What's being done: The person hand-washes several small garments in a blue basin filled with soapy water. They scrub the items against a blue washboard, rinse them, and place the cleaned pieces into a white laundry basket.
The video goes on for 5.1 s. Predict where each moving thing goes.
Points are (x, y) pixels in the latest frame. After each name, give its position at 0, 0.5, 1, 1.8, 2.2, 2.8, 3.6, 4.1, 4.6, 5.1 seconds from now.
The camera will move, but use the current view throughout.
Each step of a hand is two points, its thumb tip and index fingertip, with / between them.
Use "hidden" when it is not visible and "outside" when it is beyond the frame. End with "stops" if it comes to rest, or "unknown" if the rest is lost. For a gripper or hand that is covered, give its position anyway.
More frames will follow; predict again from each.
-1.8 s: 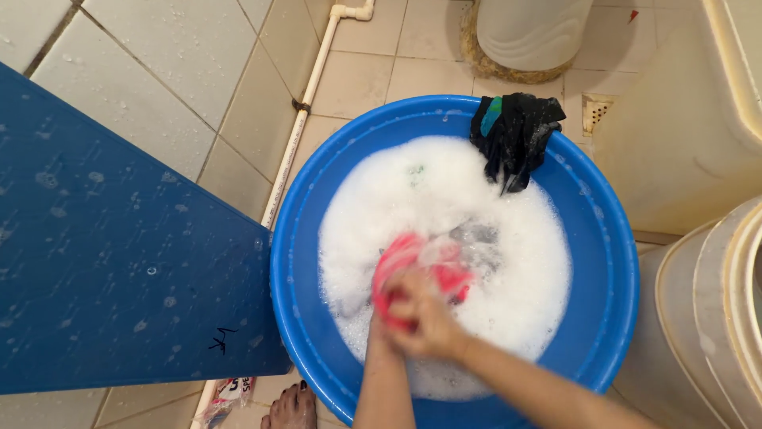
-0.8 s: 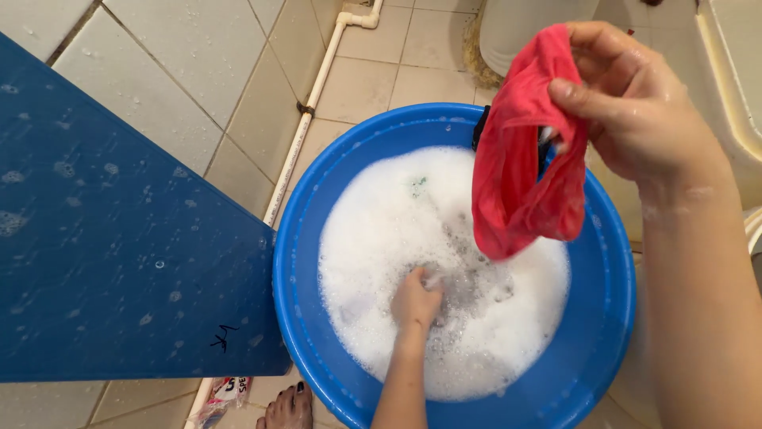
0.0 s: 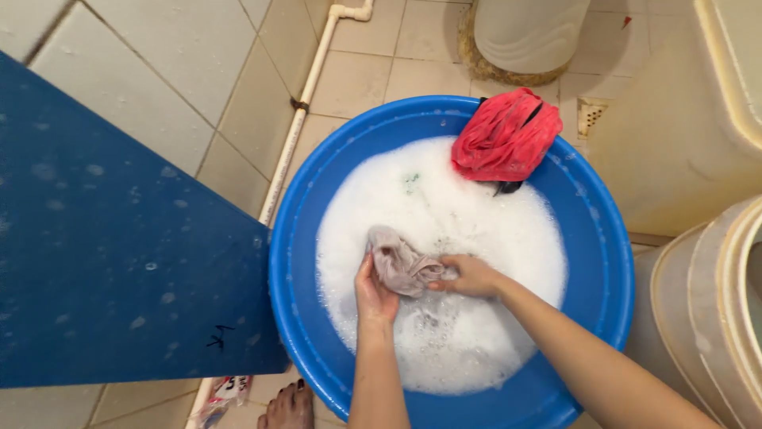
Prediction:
pinkish-beige underwear: (405, 265) (437, 285) (426, 274) (441, 255) (445, 270) (456, 264) (441, 286) (446, 264) (434, 261) (433, 282)
left hand: (372, 257)/(385, 242) (424, 266)/(443, 260) (423, 270)/(422, 256) (388, 263)/(401, 262) (417, 257)/(430, 252) (390, 262)/(386, 256) (424, 270)/(442, 269) (430, 264)/(449, 260) (410, 272)/(400, 260) (406, 258)/(420, 255)
right hand: (429, 280)/(431, 265) (440, 250)/(439, 252) (439, 287)/(441, 252) (492, 221)/(482, 226) (451, 270)/(458, 264) (491, 239)/(502, 243) (434, 277)/(454, 276) (413, 268)/(413, 267) (440, 263)/(435, 248) (426, 233)/(434, 241)

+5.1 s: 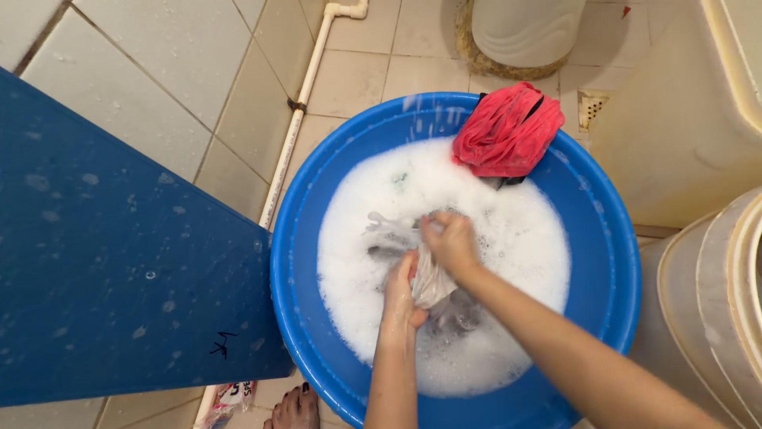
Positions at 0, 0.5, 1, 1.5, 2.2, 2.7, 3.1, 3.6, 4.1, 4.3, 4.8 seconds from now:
pinkish-beige underwear: (431, 276) (464, 208) (500, 119) (522, 122) stops
pale lavender garment: hidden hidden hidden (431, 286) (431, 205) (449, 250) (449, 250) (449, 250) hidden hidden hidden
off-white small garment: hidden hidden hidden (477, 309) (471, 223) (433, 312) (477, 290) (420, 320) (451, 266) (455, 258) (413, 321)
left hand: (401, 251)/(416, 248) (428, 271)/(402, 243) (464, 307)/(460, 265) (393, 268)/(363, 264) (381, 267)/(378, 231) (448, 289)/(453, 281) (437, 278)/(451, 271) (417, 282)/(437, 276) (393, 291)/(388, 282) (368, 297)/(356, 293) (403, 296)/(402, 290)
right hand: (421, 226)/(430, 233) (474, 171)/(486, 153) (489, 134)/(521, 89) (453, 278)/(449, 277) (501, 142)/(491, 146) (431, 338)/(447, 328) (487, 218)/(497, 222) (417, 329)/(432, 326) (498, 235)/(500, 238) (504, 209)/(502, 204) (419, 328)/(426, 314)

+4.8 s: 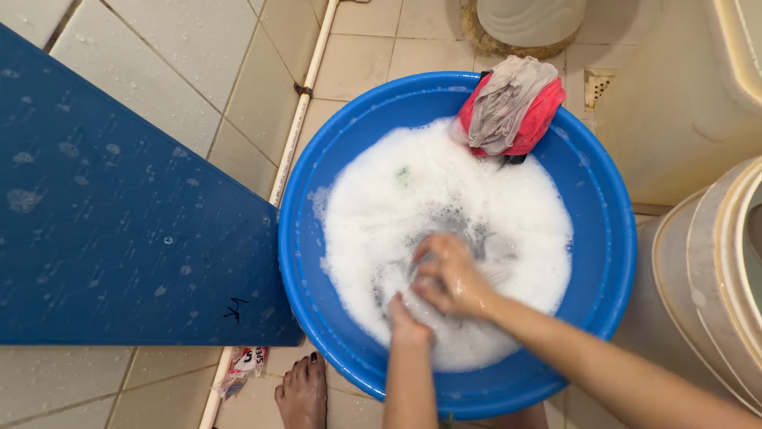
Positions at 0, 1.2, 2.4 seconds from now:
off-white small garment: (413, 296) (436, 281) (547, 134)
left hand: (406, 275)/(405, 271) (413, 266)/(424, 268) (375, 279)/(375, 262)
right hand: (417, 300)/(425, 287) (416, 233)/(426, 226) (434, 269)/(426, 243)

